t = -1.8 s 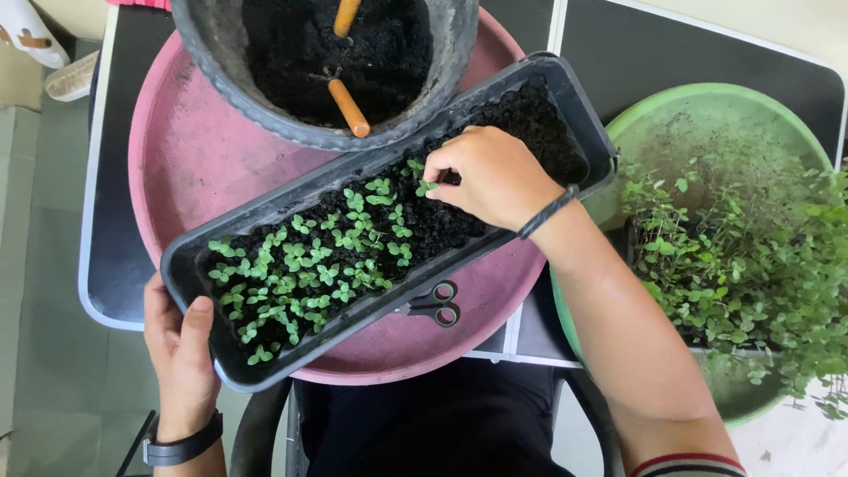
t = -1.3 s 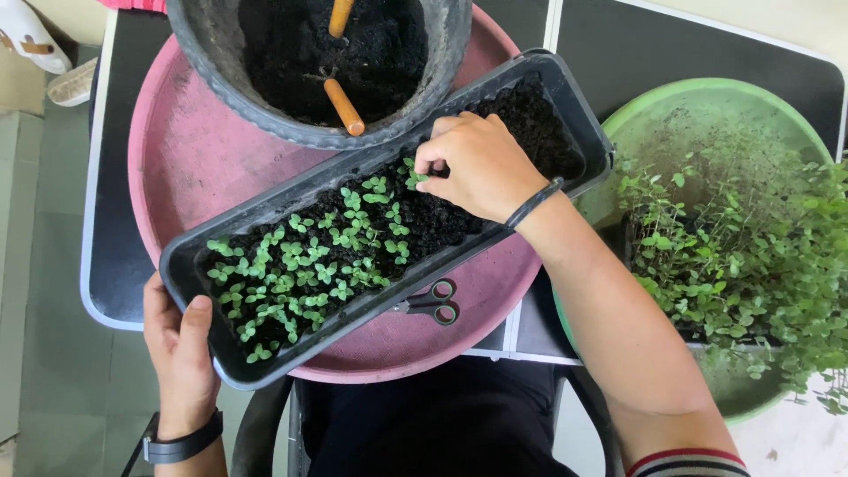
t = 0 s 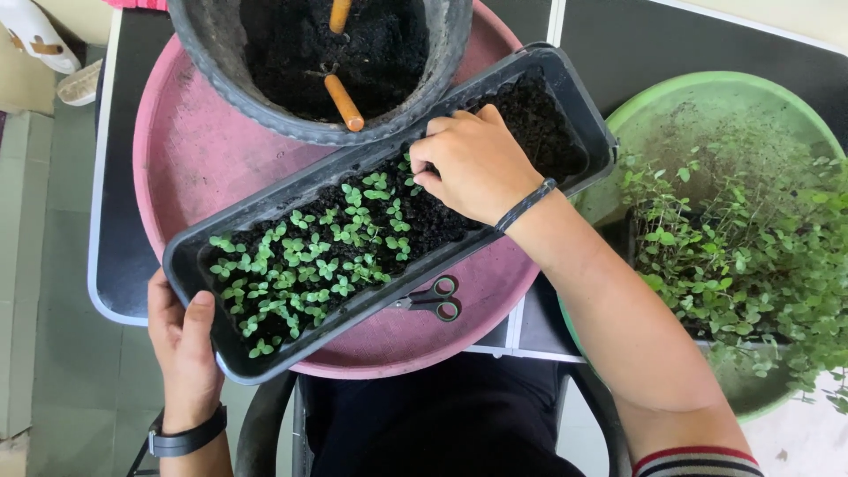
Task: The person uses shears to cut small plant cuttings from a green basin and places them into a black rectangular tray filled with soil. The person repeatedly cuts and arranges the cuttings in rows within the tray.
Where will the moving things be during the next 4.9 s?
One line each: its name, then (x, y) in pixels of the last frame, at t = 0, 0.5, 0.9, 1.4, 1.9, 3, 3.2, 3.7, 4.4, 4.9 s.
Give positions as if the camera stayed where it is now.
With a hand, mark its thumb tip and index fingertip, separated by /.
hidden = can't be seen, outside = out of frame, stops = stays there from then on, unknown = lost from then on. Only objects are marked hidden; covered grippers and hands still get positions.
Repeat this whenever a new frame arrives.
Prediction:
small metal spatula tool: hidden hidden hidden (470, 163) (481, 156) (488, 174) (484, 176) (493, 174) (481, 178) (478, 174)
left hand: (205, 295)/(188, 262) (206, 296)/(189, 262) (189, 264)/(126, 235) (399, 166)/(380, 182) (389, 163)/(386, 173) (396, 160)/(393, 173) (398, 166)/(394, 178) stops
right hand: (418, 171)/(426, 186) (420, 163)/(433, 178) (433, 192)/(438, 161) (471, 163)/(463, 155) (511, 143)/(501, 142) (490, 175)/(497, 167) (477, 180)/(480, 169) (502, 176)/(513, 163) (483, 182)/(489, 173) (467, 177)/(468, 171)

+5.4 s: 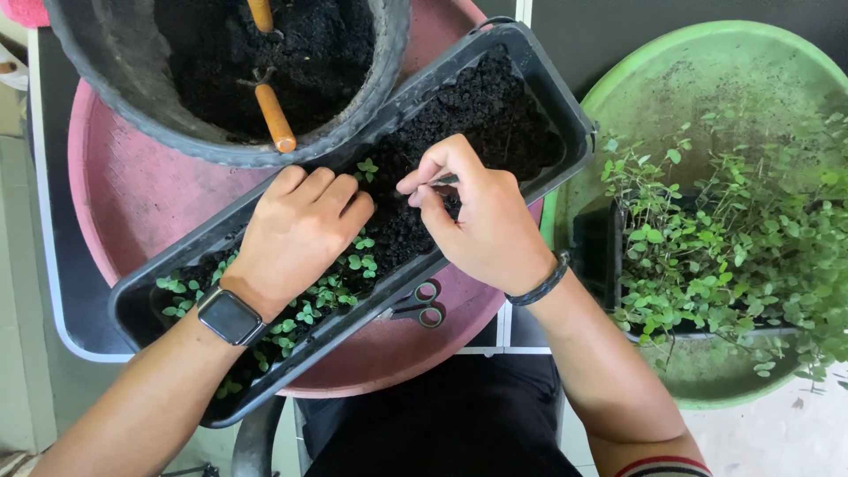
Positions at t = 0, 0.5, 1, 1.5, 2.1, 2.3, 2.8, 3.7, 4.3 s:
small metal spatula tool: (427, 184) (436, 186) (450, 198) (424, 190) (412, 226) (397, 235) (414, 231) (403, 226) (405, 179)
left hand: (351, 189)/(352, 203) (358, 192)/(358, 204) (350, 184)/(353, 205) (349, 183)/(350, 211) (349, 182)/(362, 191) (348, 183)/(358, 197) (348, 197)/(366, 186) (115, 292)/(144, 264) (175, 286)/(175, 274)
right hand: (423, 189)/(424, 181) (434, 187)/(433, 176) (442, 201)/(443, 189) (426, 188)/(424, 185) (432, 225)/(442, 230) (402, 252)/(401, 247) (436, 246)/(432, 255) (427, 244)/(424, 253) (422, 173)/(432, 170)

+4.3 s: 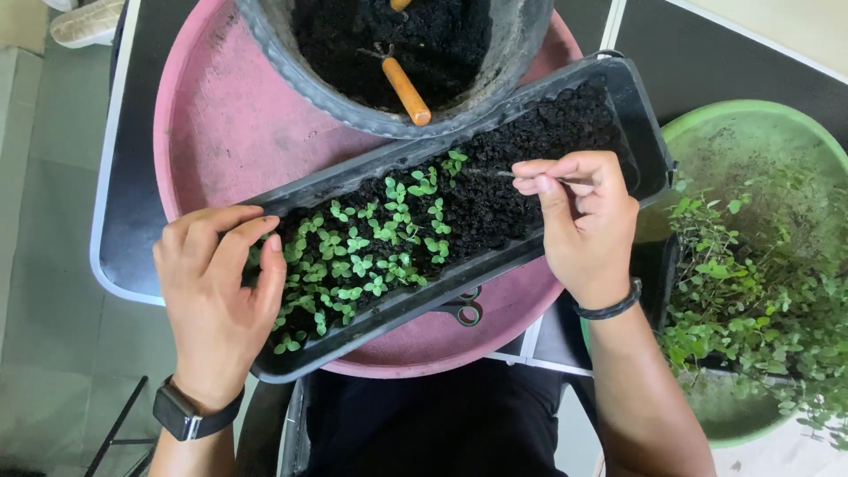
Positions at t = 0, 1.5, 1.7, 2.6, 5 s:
small metal spatula tool: (525, 176) (560, 177) (574, 192) (519, 208) (543, 229)
left hand: (270, 234)/(274, 222) (272, 233)/(271, 222) (272, 233)/(273, 222) (269, 235)/(271, 224) (309, 395)/(313, 405)
right hand: (544, 173)/(555, 173) (595, 176)/(614, 173) (608, 191)/(626, 189) (526, 213)/(520, 210) (554, 218)/(541, 221)

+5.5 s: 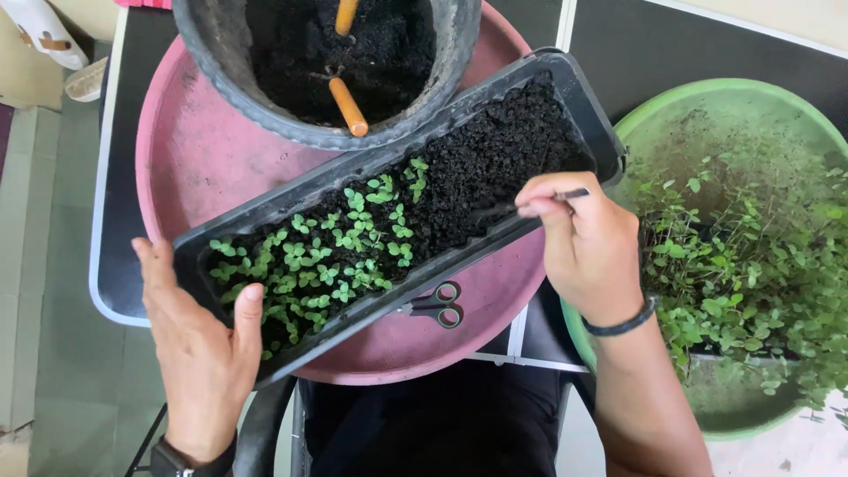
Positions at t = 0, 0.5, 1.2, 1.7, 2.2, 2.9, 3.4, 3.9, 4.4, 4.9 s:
small metal spatula tool: (527, 205) (521, 195) (507, 177) (477, 192) (481, 197) (523, 147) (500, 198) (450, 224) (461, 208) (450, 210)
left hand: (254, 289)/(157, 244) (262, 281)/(183, 240) (262, 284)/(190, 242) (261, 285)/(193, 244) (261, 286)/(199, 245) (260, 287)/(199, 246) (260, 287)/(199, 245) (260, 287)/(201, 244) (258, 287)/(207, 248) (258, 288)/(210, 249)
right hand: (539, 193)/(530, 197) (535, 185)/(523, 189) (523, 167)/(509, 170) (506, 200)/(488, 211) (509, 214)/(491, 225) (547, 160)/(524, 173) (525, 202)/(510, 206) (475, 226)/(461, 232) (482, 209)/(470, 215) (457, 209)/(453, 211)

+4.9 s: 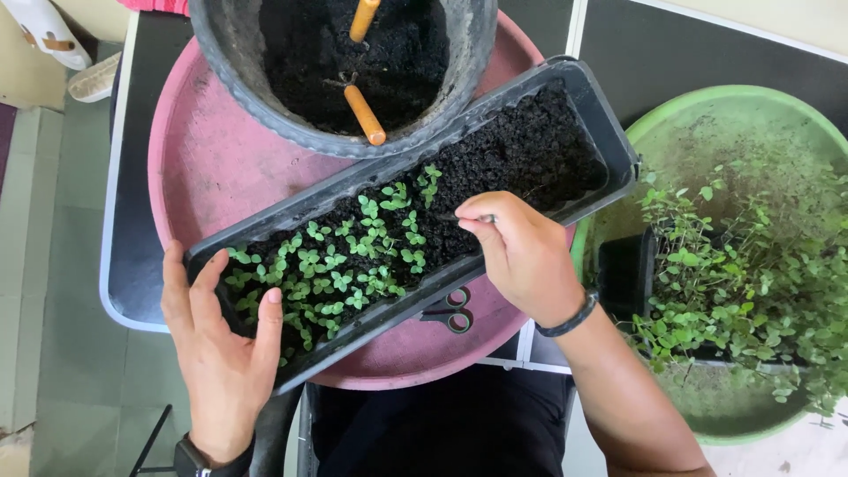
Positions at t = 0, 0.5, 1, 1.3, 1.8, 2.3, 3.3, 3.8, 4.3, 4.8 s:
small metal spatula tool: (464, 219) (456, 219) (449, 219) (448, 219) (448, 220) (446, 220) (445, 222) (450, 221) (453, 217) (451, 209)
right hand: (471, 217)/(466, 220) (459, 217)/(461, 221) (451, 224)/(454, 225) (458, 216)/(456, 228) (463, 218)/(457, 230) (464, 215)/(456, 228) (456, 219)/(451, 229) (455, 219)/(455, 230) (458, 214)/(455, 227) (459, 209)/(455, 221)

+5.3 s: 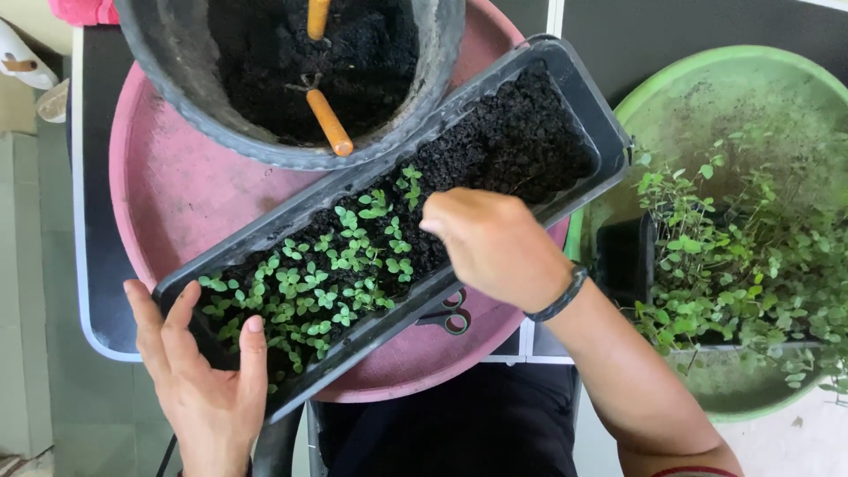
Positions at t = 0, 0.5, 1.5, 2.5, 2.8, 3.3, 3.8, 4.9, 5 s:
small metal spatula tool: (427, 217) (430, 222) (437, 215) (426, 222) (433, 217) (446, 222) (567, 218) (478, 225) (465, 218)
left hand: (253, 324)/(191, 289) (182, 335)/(147, 299) (178, 335)/(164, 299) (181, 331)/(176, 292) (194, 330)/(180, 294) (196, 332)/(180, 297) (198, 342)/(143, 311) (219, 341)/(153, 317) (218, 340)/(153, 317)
right hand: (429, 219)/(453, 238) (436, 219)/(460, 238) (446, 215)/(453, 234) (427, 221)/(456, 239) (430, 222)/(471, 238) (448, 218)/(457, 234) (576, 209)/(580, 225) (492, 207)/(479, 213) (467, 207)/(460, 218)

